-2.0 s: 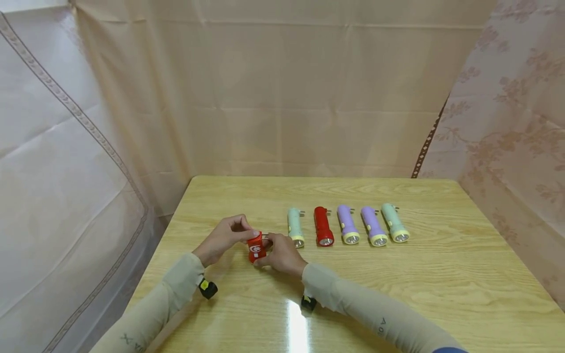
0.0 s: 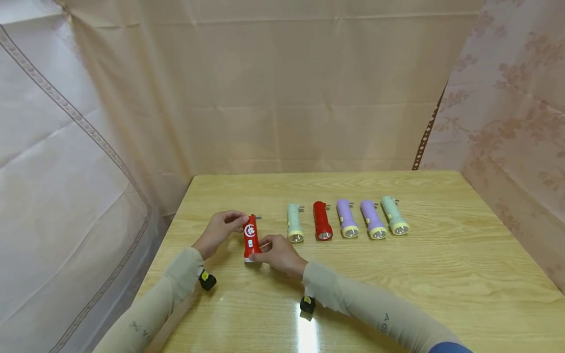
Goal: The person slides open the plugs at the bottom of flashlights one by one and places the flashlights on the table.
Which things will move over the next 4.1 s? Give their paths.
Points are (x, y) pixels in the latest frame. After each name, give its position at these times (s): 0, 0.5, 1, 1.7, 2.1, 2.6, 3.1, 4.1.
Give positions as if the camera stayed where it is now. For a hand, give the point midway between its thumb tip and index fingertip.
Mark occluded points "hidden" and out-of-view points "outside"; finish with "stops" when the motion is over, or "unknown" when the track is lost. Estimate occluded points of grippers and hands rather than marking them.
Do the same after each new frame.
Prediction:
red flashlight with white logo: (251, 239) (251, 236) (256, 230) (263, 222) stops
left hand: (249, 217) (249, 214) (254, 211) (261, 204) (262, 206) (264, 208) (264, 210) (260, 210)
right hand: (254, 253) (254, 250) (258, 244) (266, 234) (265, 234) (266, 233) (265, 232) (275, 224)

